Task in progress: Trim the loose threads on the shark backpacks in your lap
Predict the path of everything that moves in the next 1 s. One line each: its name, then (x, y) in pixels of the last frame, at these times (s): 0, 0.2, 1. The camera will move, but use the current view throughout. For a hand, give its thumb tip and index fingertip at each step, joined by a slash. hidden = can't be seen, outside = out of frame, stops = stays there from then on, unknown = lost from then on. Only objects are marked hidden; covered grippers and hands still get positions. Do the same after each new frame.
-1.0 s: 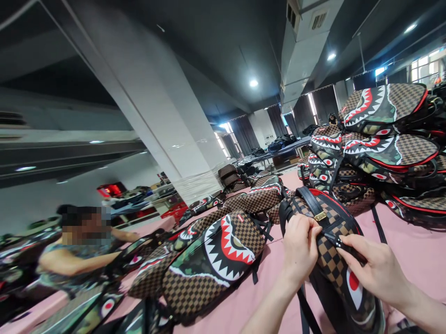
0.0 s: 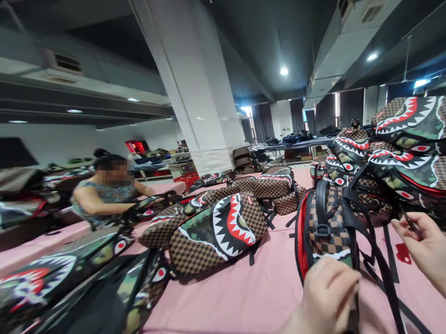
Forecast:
checkered shark backpack: (328, 247) (337, 262) (330, 267)
black thread snips with red tag: (410, 223) (370, 229) (352, 236)
left hand: (351, 291)/(361, 274) (323, 252)/(317, 224) (318, 237)/(318, 239)
right hand: (395, 224)/(401, 225) (376, 236)/(371, 226) (346, 238)/(342, 235)

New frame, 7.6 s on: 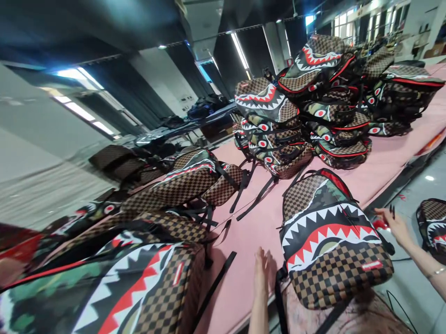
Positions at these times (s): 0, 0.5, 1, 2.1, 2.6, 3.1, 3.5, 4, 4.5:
checkered shark backpack: (333, 241) (302, 256) (294, 253) (294, 256) (295, 255) (293, 256) (296, 256) stops
black thread snips with red tag: (392, 213) (381, 227) (371, 241) (371, 252) (369, 257) (362, 241) (356, 239) (355, 238) (344, 252)
left hand: (263, 251)/(266, 245) (283, 290)/(276, 279) (324, 248)/(326, 240) (340, 254)/(338, 250) (337, 245)/(338, 253) (314, 245)/(316, 241) (333, 260)/(333, 272) (330, 263)/(333, 273) (329, 265)/(331, 276)
right hand: (380, 213)/(373, 215) (328, 216)/(323, 217) (367, 241)/(367, 246) (368, 256)/(365, 251) (364, 259)/(360, 257) (365, 244)/(360, 240) (357, 241)/(353, 239) (357, 241)/(354, 238) (348, 250)/(346, 249)

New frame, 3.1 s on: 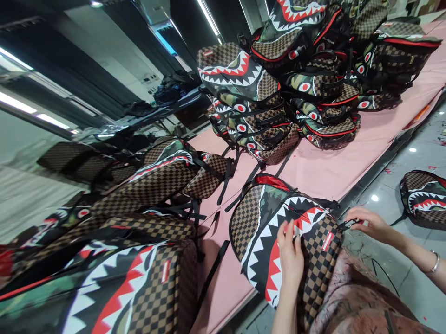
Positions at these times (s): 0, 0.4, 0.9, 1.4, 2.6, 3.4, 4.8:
black thread snips with red tag: (348, 225) (342, 224) (341, 223) (330, 238) (330, 240) (339, 261) (342, 222)
left hand: (300, 235)/(302, 230) (320, 247)/(320, 257) (317, 250)/(319, 258) (315, 252)/(318, 262) (314, 251)/(318, 258) (313, 250)/(317, 258) (339, 292)/(343, 286)
right hand: (351, 229)/(346, 224) (343, 226)/(340, 224) (343, 226)/(340, 223) (334, 236)/(332, 235) (332, 243)/(329, 236) (342, 267)/(339, 258) (345, 226)/(348, 221)

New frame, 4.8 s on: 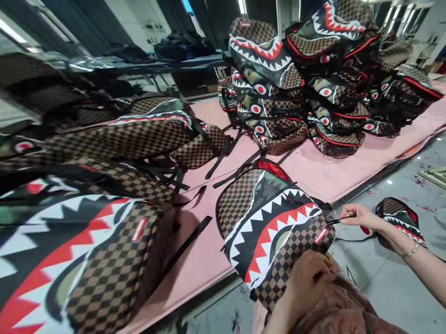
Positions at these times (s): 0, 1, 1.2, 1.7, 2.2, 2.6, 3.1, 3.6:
checkered shark backpack: (273, 230) (275, 227) (275, 228) (274, 228) (272, 229) (272, 231) (266, 247) (266, 232)
black thread snips with red tag: (339, 220) (330, 217) (330, 216) (326, 225) (322, 228) (322, 217) (293, 188) (278, 188)
left hand: (333, 277)/(337, 273) (313, 260)/(316, 262) (311, 259)/(313, 261) (309, 259)/(311, 260) (305, 260)/(307, 260) (307, 259)/(306, 254) (286, 276)/(292, 269) (268, 187)/(269, 189)
right hand: (342, 223)/(343, 221) (333, 219)/(334, 216) (334, 221)/(333, 218) (328, 229)/(328, 225) (322, 234)/(324, 229) (318, 225)/(321, 222) (289, 190)/(289, 188) (280, 188)/(280, 186)

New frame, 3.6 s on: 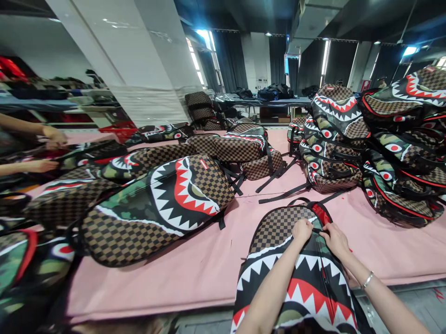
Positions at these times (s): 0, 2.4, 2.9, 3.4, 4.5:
checkered shark backpack: (296, 276) (312, 279) (316, 284) (322, 291) (323, 295)
black thread snips with red tag: (321, 231) hidden hidden hidden outside
left hand: (311, 225)/(311, 228) (241, 304)/(252, 304) unknown
right hand: (323, 232)/(324, 231) outside unknown

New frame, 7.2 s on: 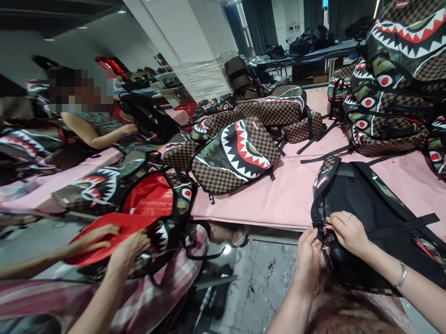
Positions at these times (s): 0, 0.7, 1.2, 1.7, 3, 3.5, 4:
checkered shark backpack: (368, 221) (371, 223) (376, 225) (377, 227) (381, 222) (377, 225) (376, 222)
black thread snips with red tag: (329, 225) (319, 215) (320, 210) (331, 224) (364, 235) (361, 237) (361, 244)
left hand: (320, 230)/(318, 227) (325, 235)/(323, 228) (295, 261)/(296, 247) (279, 241)/(287, 244) (343, 247)/(345, 262) (334, 245)/(336, 244) (337, 246)/(338, 244)
right hand: (329, 225)/(326, 223) (308, 221)/(316, 220) (312, 214)/(318, 218) (326, 227)/(327, 219) (349, 237)/(348, 237) (358, 239)/(354, 233) (360, 247)/(355, 239)

